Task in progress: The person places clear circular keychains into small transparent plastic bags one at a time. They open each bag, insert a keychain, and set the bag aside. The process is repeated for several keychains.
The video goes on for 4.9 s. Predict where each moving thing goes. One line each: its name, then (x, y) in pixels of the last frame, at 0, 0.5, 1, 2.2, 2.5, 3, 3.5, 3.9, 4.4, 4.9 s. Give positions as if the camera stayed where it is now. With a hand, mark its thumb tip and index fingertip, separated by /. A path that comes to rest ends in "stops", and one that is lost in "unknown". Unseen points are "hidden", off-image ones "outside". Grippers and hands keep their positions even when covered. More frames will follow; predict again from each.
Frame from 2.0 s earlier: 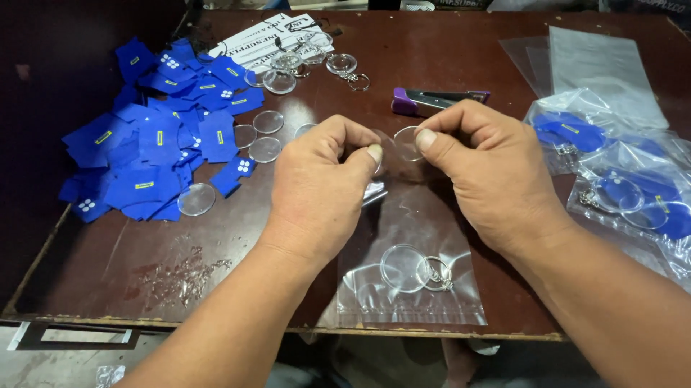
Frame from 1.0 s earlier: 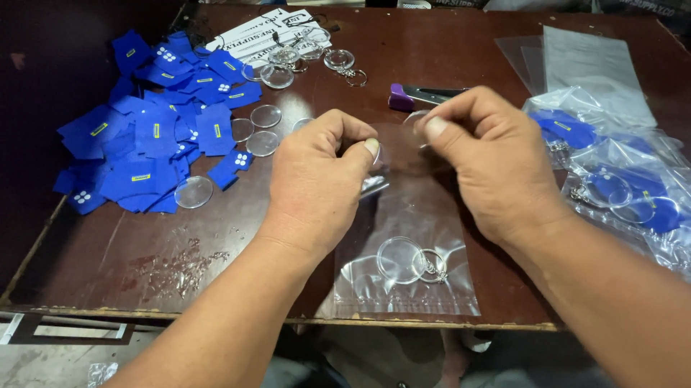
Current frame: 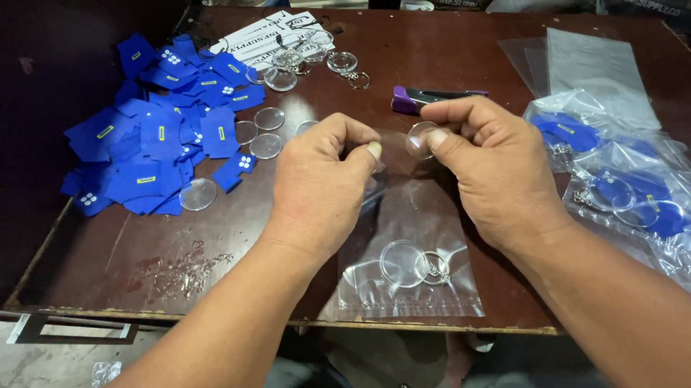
clear plastic bag containing a keychain: (407, 226) (408, 227) (408, 226) (371, 197) (370, 191) (377, 200) (393, 191) (391, 198) stops
clear round plastic disc: (423, 140) (434, 129) (413, 146) hidden hidden (455, 153) (465, 73) (413, 102) stops
left hand: (369, 152)/(378, 156) (371, 153)/(379, 154) (369, 153)/(380, 153) (334, 137)/(343, 137) (327, 117)/(336, 119) (344, 131)/(349, 137) (359, 115)/(367, 118) (363, 121)/(368, 127) (363, 127)/(372, 129) (362, 129)/(371, 129)
right hand: (425, 134)/(417, 115) (433, 130)/(438, 124) (417, 143)/(414, 141) (402, 162)/(385, 147) (413, 170)/(416, 155) (445, 154)/(460, 148) (471, 68)/(481, 63) (415, 97)/(418, 93) (416, 94)/(418, 91) (414, 91)/(418, 92)

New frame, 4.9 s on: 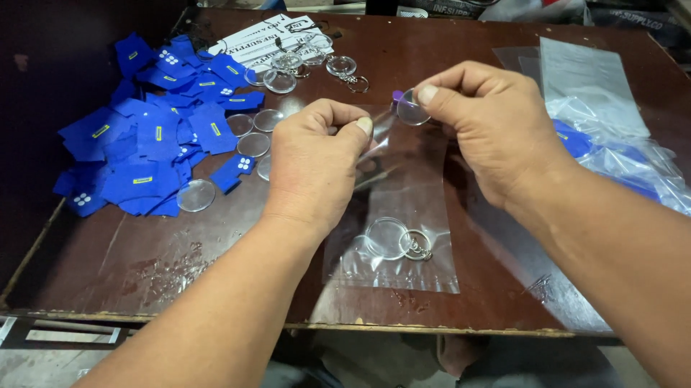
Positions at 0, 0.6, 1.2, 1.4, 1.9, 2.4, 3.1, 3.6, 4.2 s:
clear round plastic disc: (415, 106) (414, 149) (445, 200) (449, 194) (459, 179) (433, 79) (417, 95) (411, 102) (411, 90)
right hand: (415, 94)/(419, 95) (411, 116)/(406, 109) (454, 177)/(440, 165) (437, 195)/(433, 175) (456, 178)/(454, 170) (438, 66)/(441, 62) (420, 83)/(421, 80) (413, 90)/(414, 86) (412, 74)/(412, 75)

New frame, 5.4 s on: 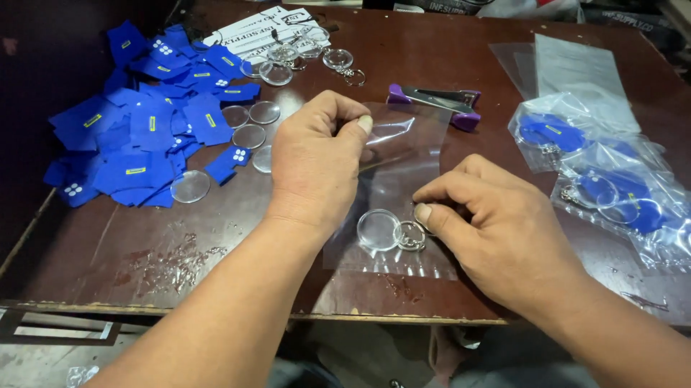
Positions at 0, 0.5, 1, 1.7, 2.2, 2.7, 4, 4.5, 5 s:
clear round plastic disc: (431, 218) (435, 208) (435, 209) (441, 208) (443, 206) (442, 206) (424, 95) (416, 103) (424, 86)
right hand: (425, 207)/(413, 208) (427, 217)/(419, 197) (430, 221)/(423, 195) (439, 219)/(429, 195) (440, 212)/(425, 193) (439, 209)/(429, 205) (433, 90)/(432, 103) (423, 98)/(423, 106) (433, 83)/(430, 94)

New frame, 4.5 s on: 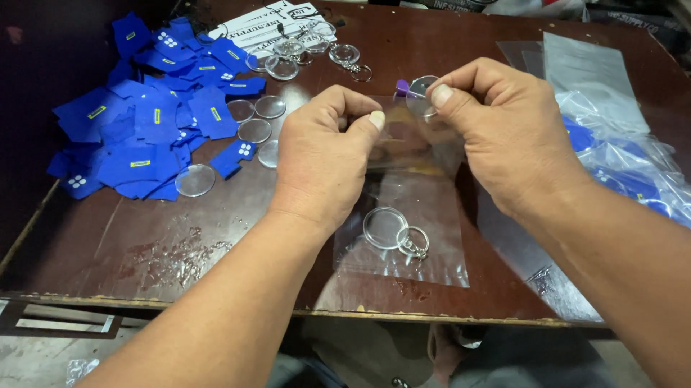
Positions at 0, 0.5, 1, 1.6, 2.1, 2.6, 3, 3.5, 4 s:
clear round plastic disc: (424, 96) (433, 78) (423, 100) (417, 117) (413, 124) (468, 217) (468, 217) (468, 217) (475, 214)
right hand: (431, 92)/(431, 100) (441, 76)/(439, 88) (436, 94)/(425, 89) (502, 141)/(500, 119) (433, 115)/(425, 100) (438, 120)/(430, 110) (453, 193)/(440, 175) (451, 216)/(458, 194) (475, 226)/(462, 204)

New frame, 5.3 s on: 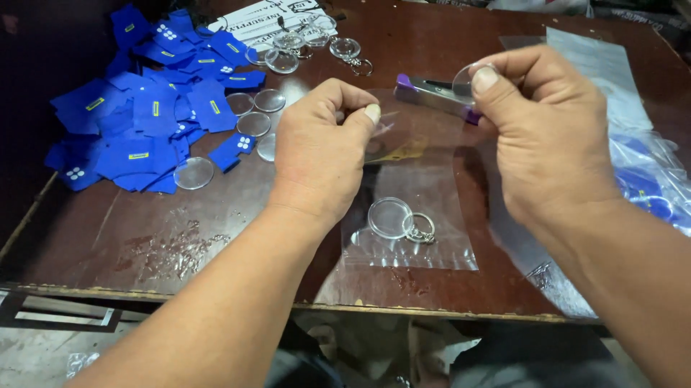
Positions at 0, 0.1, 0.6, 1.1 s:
clear round plastic disc: (473, 84) (475, 84) (456, 71) (450, 82)
right hand: (474, 74)/(476, 74) (481, 68)/(478, 71) (462, 67)/(461, 76) (454, 77)/(453, 87)

